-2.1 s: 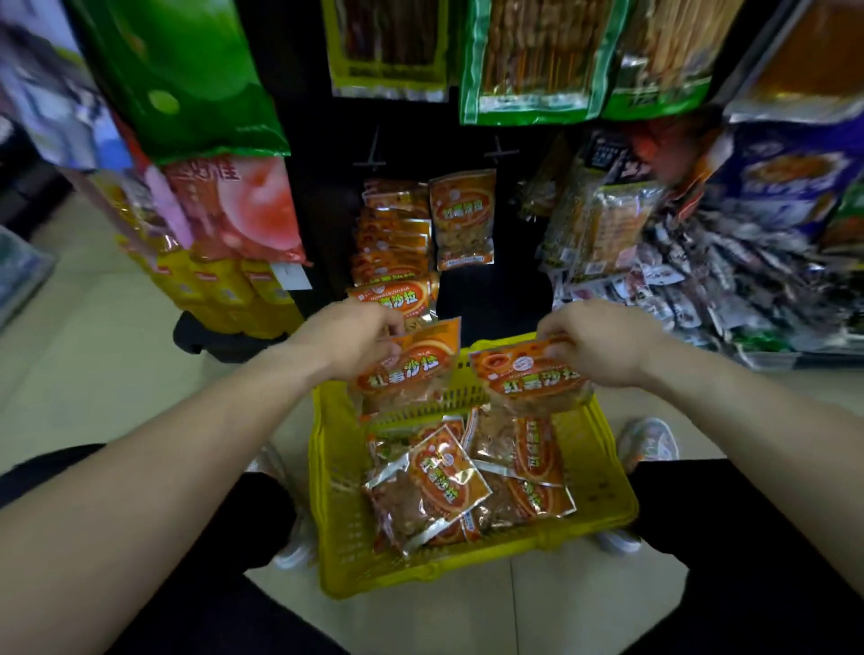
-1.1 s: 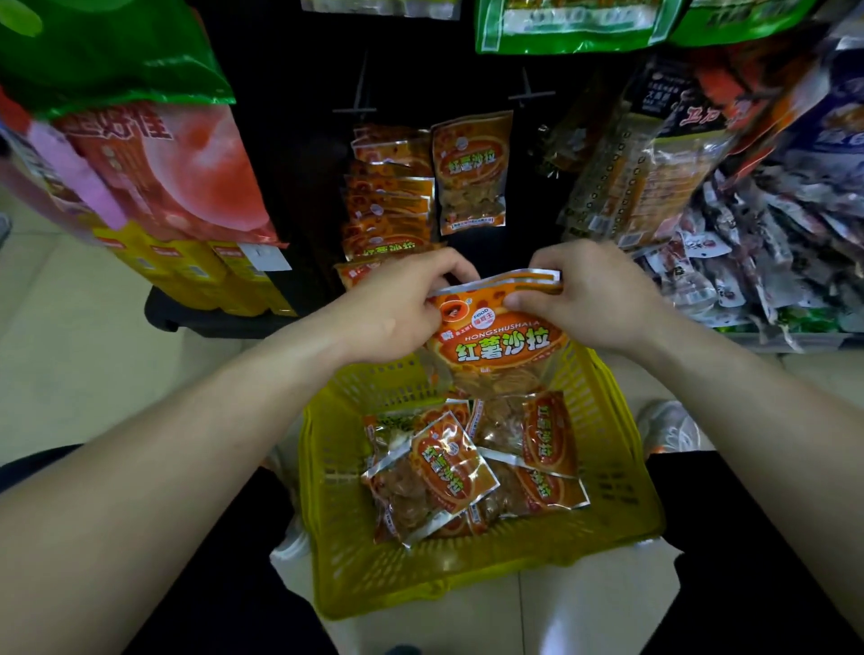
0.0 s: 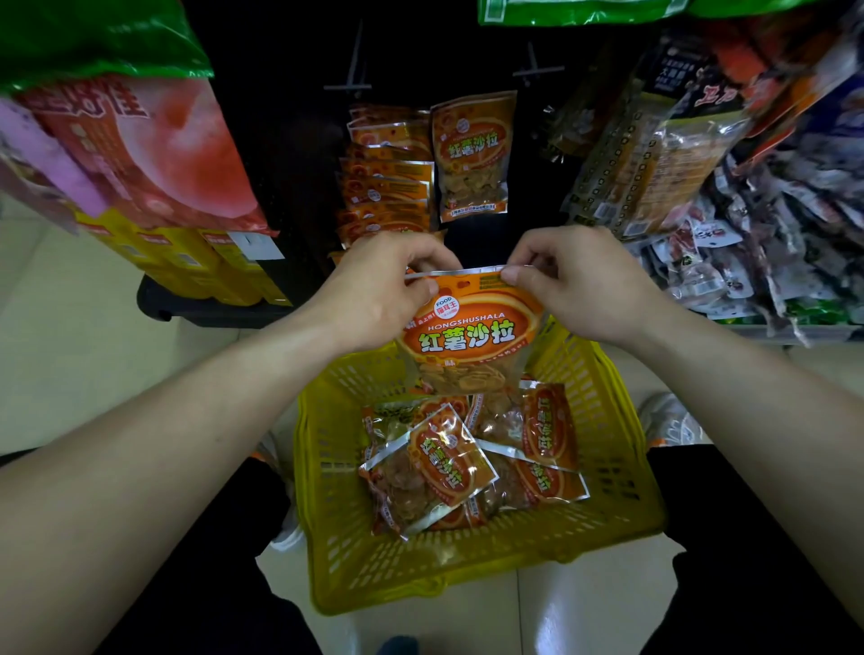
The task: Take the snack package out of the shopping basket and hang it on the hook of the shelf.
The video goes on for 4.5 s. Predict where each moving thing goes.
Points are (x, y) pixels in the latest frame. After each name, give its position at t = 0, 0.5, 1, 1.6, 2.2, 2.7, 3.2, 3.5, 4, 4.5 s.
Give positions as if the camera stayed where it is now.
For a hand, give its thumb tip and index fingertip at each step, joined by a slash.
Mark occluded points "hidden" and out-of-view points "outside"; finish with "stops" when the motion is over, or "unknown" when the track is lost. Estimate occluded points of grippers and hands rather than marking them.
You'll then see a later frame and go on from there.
orange snack package: (470, 331) (469, 333) (464, 344) (506, 263) (488, 195) (468, 172) stops
left hand: (440, 279)/(463, 268) (442, 280)/(462, 271) (449, 291)/(471, 286) (416, 281)/(421, 263) (489, 249)/(482, 221) (492, 231)/(474, 187) (500, 231)/(487, 189) (484, 297)/(473, 250) (434, 436)/(427, 402) (451, 440)/(444, 405)
right hand: (502, 268)/(507, 278) (504, 269)/(507, 279) (467, 308)/(470, 301) (522, 219)/(527, 219) (497, 164)/(495, 153) (483, 143)/(487, 113) (525, 162)/(529, 122) (530, 272)/(526, 239) (517, 439)/(514, 399) (503, 453)/(514, 427)

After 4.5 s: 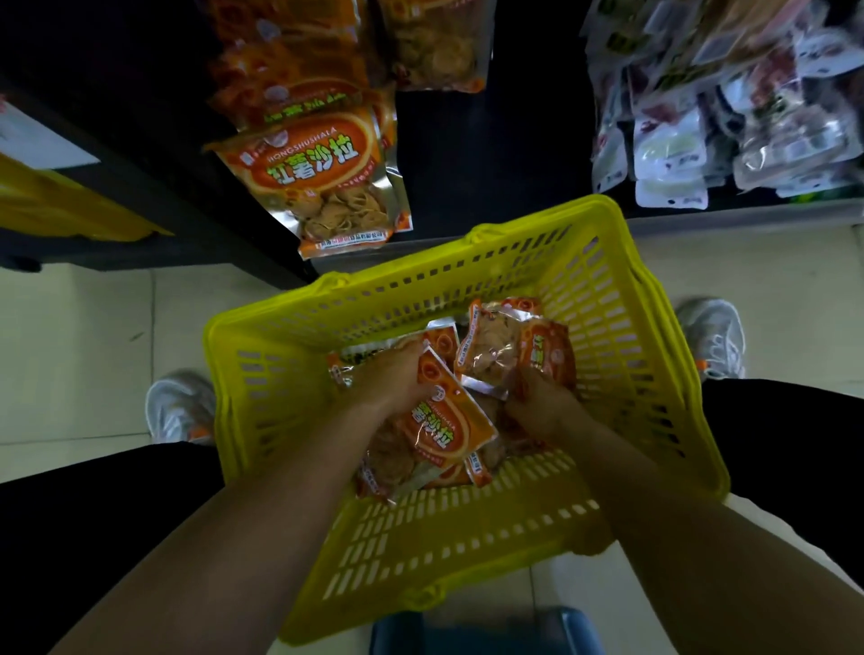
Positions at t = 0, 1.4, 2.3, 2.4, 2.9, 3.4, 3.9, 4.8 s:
orange snack package: (425, 425) (397, 389) (340, 294) (331, 269) (368, 259) (331, 295) hidden hidden
orange snack package: (513, 350) (494, 361) (531, 332) (506, 297) (481, 253) (444, 265) (436, 232) (427, 242)
left hand: (438, 389)/(426, 345) (391, 363)/(385, 361) (299, 230)/(344, 236) (310, 192)/(350, 217) (396, 112)/(408, 134) (373, 135)/(372, 99) (338, 101)/(358, 39) (329, 103)/(352, 67)
right hand: (503, 398)/(515, 363) (528, 325)/(522, 316) (489, 244)/(536, 207) (476, 208)/(523, 171) (435, 159)/(520, 99) (435, 194)/(502, 116) (515, 90)/(546, 96) (499, 117)/(530, 133)

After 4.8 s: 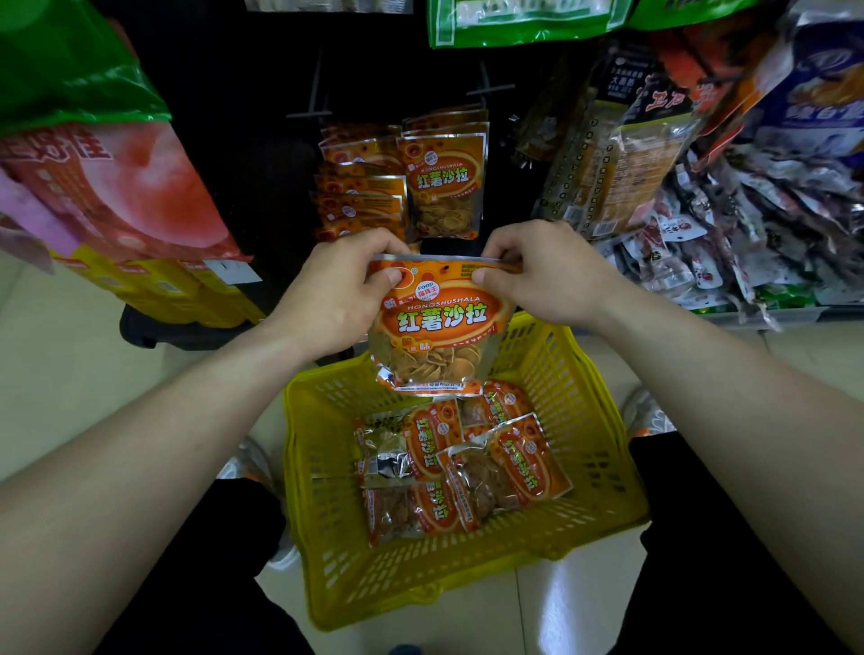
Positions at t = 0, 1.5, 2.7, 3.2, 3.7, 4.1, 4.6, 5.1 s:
orange snack package: (439, 324) (453, 220) (449, 205) (457, 221) stops
orange snack package: (408, 443) (408, 443) (408, 443) (408, 443) (408, 443) (408, 443) (409, 471) (403, 393)
orange snack package: (505, 469) (505, 469) (505, 469) (505, 469) (505, 469) (505, 469) (505, 469) (513, 430)
left hand: (402, 266)/(414, 256) (470, 277)/(465, 246) (474, 256)/(454, 229) (447, 357)/(435, 316) (427, 448)/(417, 419) (425, 455)/(417, 404) (426, 442)/(408, 436) (392, 397)/(393, 375)
right hand: (471, 272)/(485, 278) (457, 181)/(458, 176) (473, 193)/(475, 164) (512, 320)/(510, 298) (500, 452)/(507, 423) (506, 456)/(505, 414) (518, 436)/(511, 417) (509, 409)/(499, 398)

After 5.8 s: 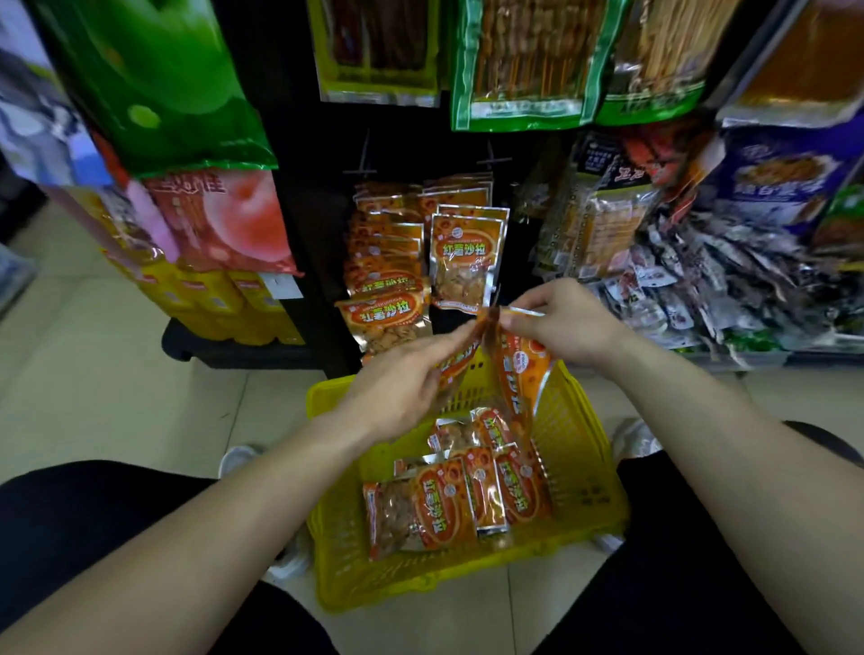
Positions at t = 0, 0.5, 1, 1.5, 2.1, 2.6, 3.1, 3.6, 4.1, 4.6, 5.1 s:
orange snack package: (455, 362) (491, 380) (458, 389) (487, 301) (455, 306) (449, 313) (448, 316) hidden hidden hidden hidden
orange snack package: (518, 371) (531, 378) (501, 386) (460, 375) (461, 378) (462, 380) (470, 382) (462, 377) (460, 383) (457, 376) (501, 343)
left hand: (435, 370)/(475, 314) (480, 398)/(518, 343) (477, 368)/(472, 315) (450, 324)/(440, 319) (446, 320)/(438, 319) (449, 323)/(442, 310) (449, 330)/(444, 305) (434, 314)/(433, 318) (434, 314)/(433, 324) (440, 313)/(440, 325) (434, 323)/(433, 311)
right hand: (498, 317)/(512, 332) (506, 328)/(512, 336) (487, 352)/(482, 346) (502, 334)/(512, 321) (494, 336)/(487, 328) (492, 338)/(486, 323) (490, 335)/(484, 329) (484, 328)/(481, 326) (484, 333)/(475, 331) (465, 340)/(476, 343) (504, 285)/(507, 282)

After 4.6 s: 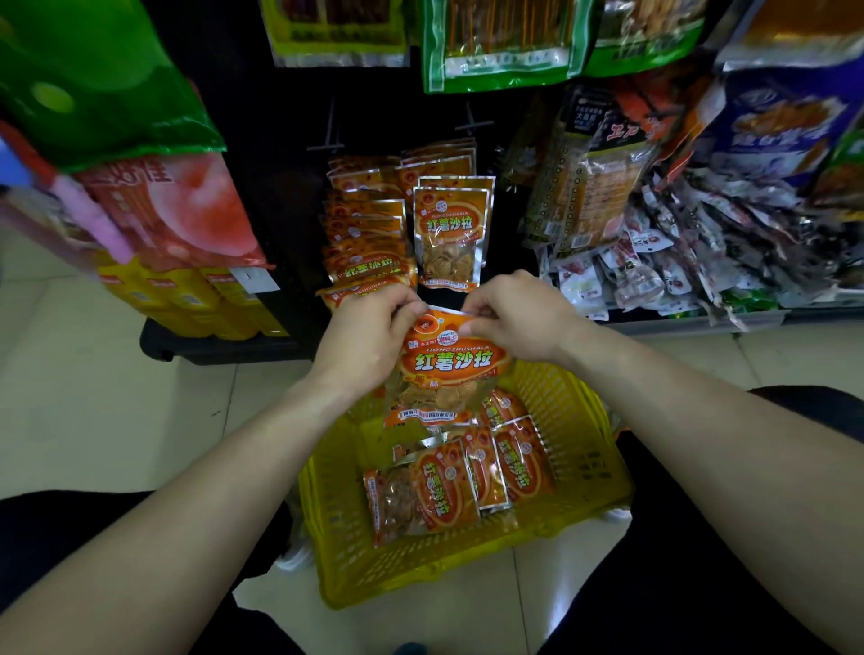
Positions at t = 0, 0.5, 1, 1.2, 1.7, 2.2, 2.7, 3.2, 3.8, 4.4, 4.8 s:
orange snack package: (448, 365) (493, 327) (472, 251) (460, 260) (447, 243) stops
orange snack package: (420, 493) (420, 493) (420, 493) (420, 493) (420, 493) (420, 493) (420, 493) (420, 493) (420, 493) (424, 479) (411, 448)
orange snack package: (486, 470) (486, 470) (486, 470) (486, 470) (486, 470) (486, 470) (486, 470) (486, 470) (486, 470) (486, 470) (456, 477)
left hand: (425, 301)/(427, 314) (419, 313)/(418, 299) (457, 300)/(455, 285) (474, 296)/(474, 280) (471, 294)/(469, 258) (467, 294)/(462, 262) (462, 297)/(459, 260) (431, 424)/(421, 398) (436, 473)/(430, 448) (421, 450)/(424, 441) (403, 420)/(399, 418)
right hand: (454, 328)/(467, 330) (492, 266)/(496, 262) (470, 216)/(475, 214) (460, 227)/(464, 223) (450, 211)/(449, 208) (457, 221)/(454, 196) (494, 244)/(495, 219) (496, 409)/(498, 388) (482, 454)/(498, 436) (470, 466)/(478, 461) (475, 449)/(471, 450)

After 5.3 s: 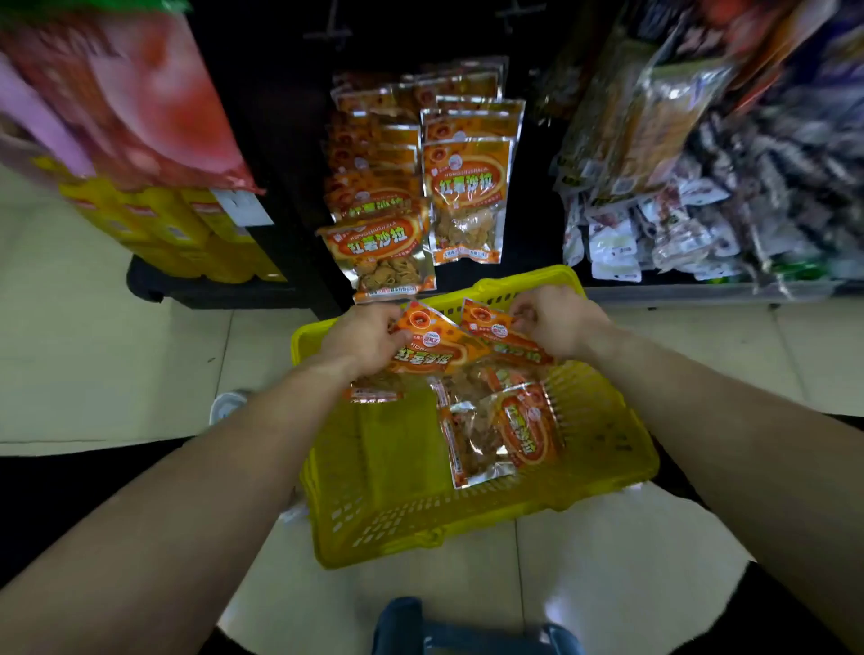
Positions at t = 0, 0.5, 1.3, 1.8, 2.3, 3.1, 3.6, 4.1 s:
orange snack package: (412, 351) (368, 306) (406, 224) (405, 210) (405, 192) hidden hidden hidden
orange snack package: (502, 346) (565, 310) (479, 270) (467, 279) (454, 280) (451, 280) (462, 285) (478, 275)
left hand: (414, 330)/(407, 334) (358, 262)/(363, 255) (404, 203)/(421, 193) (432, 212)/(414, 174) (404, 195)/(411, 180) (410, 195)/(420, 185) (424, 210)/(434, 202) (423, 273)/(408, 269)
right hand: (512, 321)/(508, 317) (594, 265)/(587, 272) (501, 196)/(493, 191) (483, 200)/(496, 198) (492, 191)/(501, 195) (493, 203)/(507, 211) (480, 216)/(484, 217) (512, 193)/(510, 197)

